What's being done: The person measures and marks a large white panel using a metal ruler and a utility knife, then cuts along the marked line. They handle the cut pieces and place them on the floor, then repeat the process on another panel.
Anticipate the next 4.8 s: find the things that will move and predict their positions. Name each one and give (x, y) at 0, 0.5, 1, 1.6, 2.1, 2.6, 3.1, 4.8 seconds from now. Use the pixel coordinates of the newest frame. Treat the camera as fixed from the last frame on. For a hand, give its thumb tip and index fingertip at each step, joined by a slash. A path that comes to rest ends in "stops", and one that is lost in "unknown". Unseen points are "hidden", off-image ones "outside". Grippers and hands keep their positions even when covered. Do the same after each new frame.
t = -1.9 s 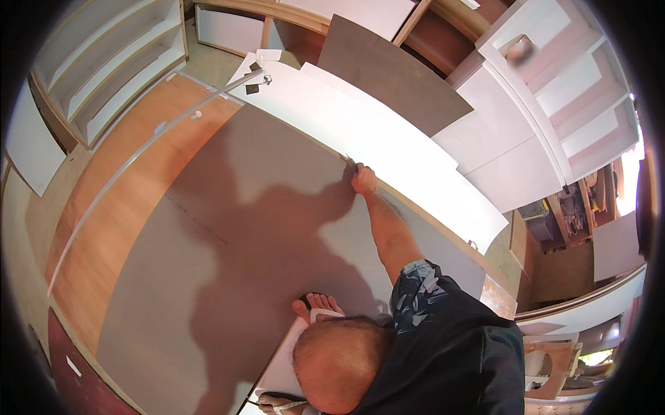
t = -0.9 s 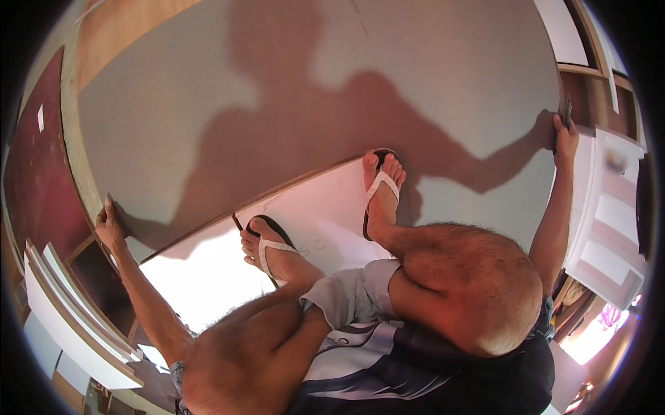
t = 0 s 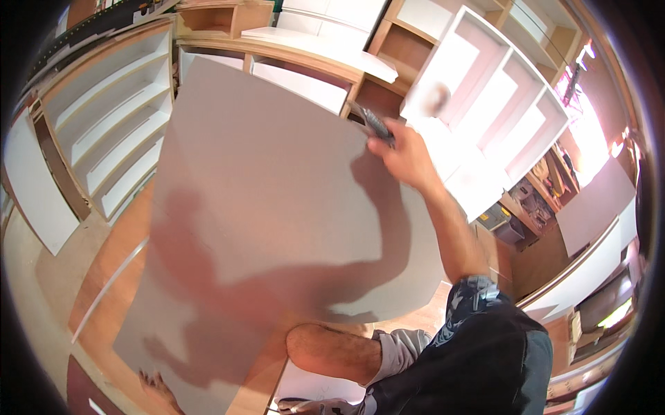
large grey-backed white laminate sheet: (275, 223) (439, 280) hidden hidden hidden hidden hidden hidden
utility knife: (374, 124) (465, 216) (621, 246) (633, 194) (595, 225) (595, 230) (611, 127) hidden
left hand: (155, 372)/(139, 367) (130, 27)/outside unknown
right hand: (373, 145)/(378, 141) (480, 242)/(482, 220) (614, 264)/(620, 239) (635, 202)/(631, 185) (596, 230)/(593, 223) (598, 244)/(590, 225) (621, 137)/(606, 126) unknown

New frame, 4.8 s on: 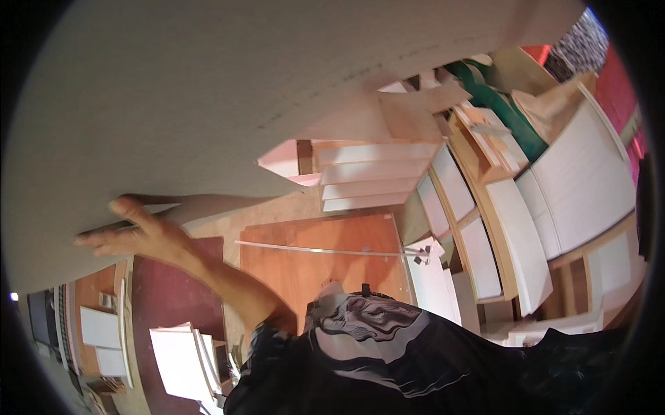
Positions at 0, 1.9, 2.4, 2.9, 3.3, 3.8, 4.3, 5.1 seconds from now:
large grey-backed white laminate sheet: (229, 88) outside outside outside (381, 83) (392, 99) (406, 95) (466, 116)
utility knife: hidden hidden hidden hidden (432, 92) (424, 134) (371, 223) (274, 357)
left hand: (129, 199)/(84, 236) (135, 53)/(139, 55) outside outside (334, 52)/(341, 48) (305, 120)/(324, 115) (335, 106)/(333, 111) (343, 266)/(341, 266)

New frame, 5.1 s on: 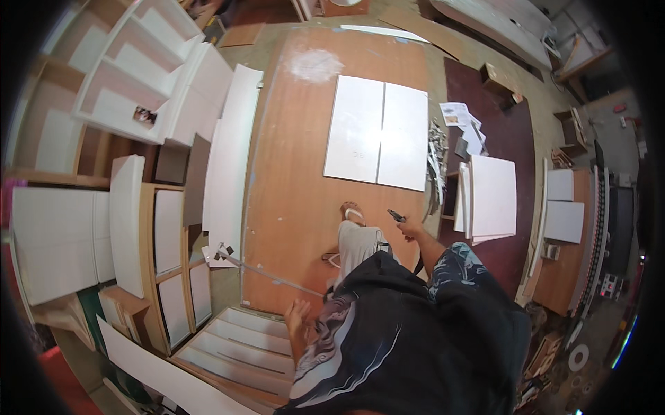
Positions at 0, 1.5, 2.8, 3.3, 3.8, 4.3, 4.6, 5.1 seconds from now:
utility knife: (397, 216) (440, 181) (451, 64) (442, 67) (433, 48) (439, 56) (442, 53) (423, 39)
left hand: (295, 302)/(298, 299) (307, 136)/(306, 143) (345, 99)/(342, 109) (370, 93)/(365, 102) (422, 153)/(421, 160) (409, 131)/(406, 141) (405, 136)/(402, 145) (417, 117)/(415, 125)
right hand: (397, 223)/(402, 223) (438, 184)/(437, 190) (447, 64)/(451, 74) (443, 69)/(448, 77) (436, 52)/(441, 57) (444, 60)/(448, 65) (447, 60)/(451, 61) (431, 45)/(434, 46)

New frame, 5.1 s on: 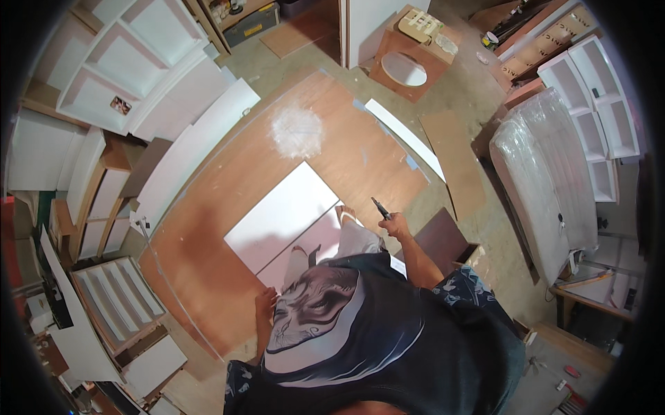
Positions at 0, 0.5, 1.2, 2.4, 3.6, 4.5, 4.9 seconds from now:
utility knife: (381, 210) (381, 188) (317, 203) (324, 208) (208, 192) (169, 255) (177, 281)
left hand: (273, 287)/(273, 287) (294, 294)/(292, 295) (328, 306)/(331, 303) (305, 308)/(308, 304) (268, 303)/(275, 301) (239, 307)/(250, 302) (235, 272)/(243, 267)
right hand: (381, 225)/(386, 226) (385, 203)/(388, 203) (322, 206)/(336, 204) (330, 216)/(340, 215) (213, 193)/(219, 190) (173, 258)/(174, 249) (179, 282)/(178, 279)

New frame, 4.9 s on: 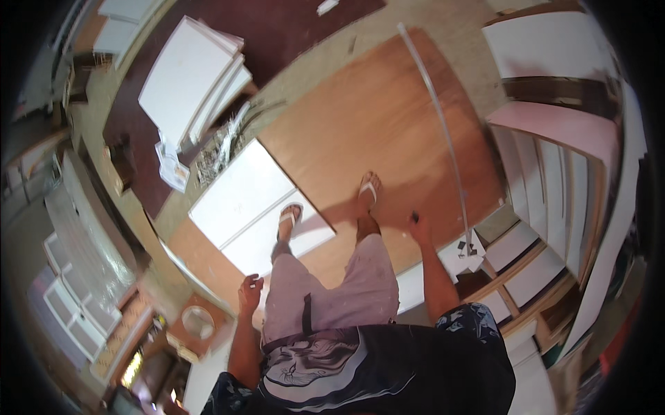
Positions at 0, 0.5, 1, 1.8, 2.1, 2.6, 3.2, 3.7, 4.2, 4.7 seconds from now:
utility knife: (415, 218) (408, 198) (401, 220) (370, 207) (369, 212) stops
white panel marked 25: (275, 237) (275, 237) (275, 237) (283, 220) (279, 218) (280, 216) (283, 216) (282, 217) stops
left hand: (263, 278)/(259, 275) (300, 303)/(298, 303) (286, 309)/(283, 306) (259, 277)/(251, 276) stops
right hand: (410, 218)/(410, 220) (404, 209)/(410, 205) (392, 226)/(399, 223) (370, 211)/(374, 206) (344, 230)/(339, 220) (341, 227)/(342, 219) stops

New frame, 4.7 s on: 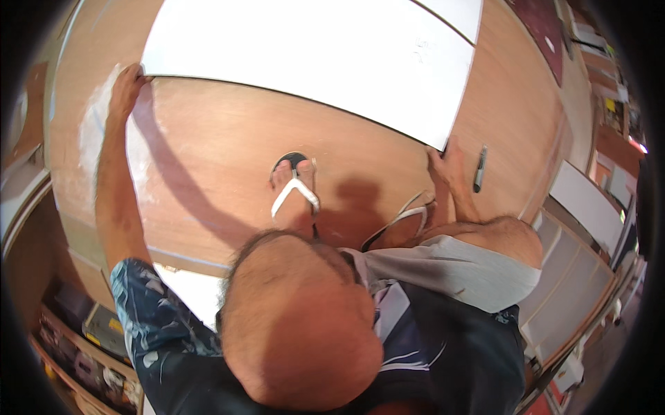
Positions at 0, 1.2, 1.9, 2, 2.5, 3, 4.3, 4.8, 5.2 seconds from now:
long metal ruler: (533, 190) (533, 190) (533, 190) (533, 190) (533, 190) (528, 193) (537, 167) (547, 162) (532, 141)
white panel marked 25: (317, 47) (310, 41) (328, 51) (332, 49) (327, 47) stops
white panel marked 59: (455, 12) (455, 12) (455, 12) (455, 12) (455, 12) (455, 12) (455, 12) outside outside
left hand: (145, 76)/(138, 74) (151, 78)/(143, 76) (144, 80)/(141, 72) (146, 82)/(141, 74) (151, 90)/(136, 86) outside (343, 26)/outside outside outside
right hand: (429, 147)/(443, 140) (431, 147)/(446, 145) (426, 152)/(438, 138) (424, 152)/(434, 140) (496, 226)/(497, 228) (495, 237)/(495, 239) (500, 213)/(499, 216) (500, 185)/(498, 190) (512, 180)/(511, 187)

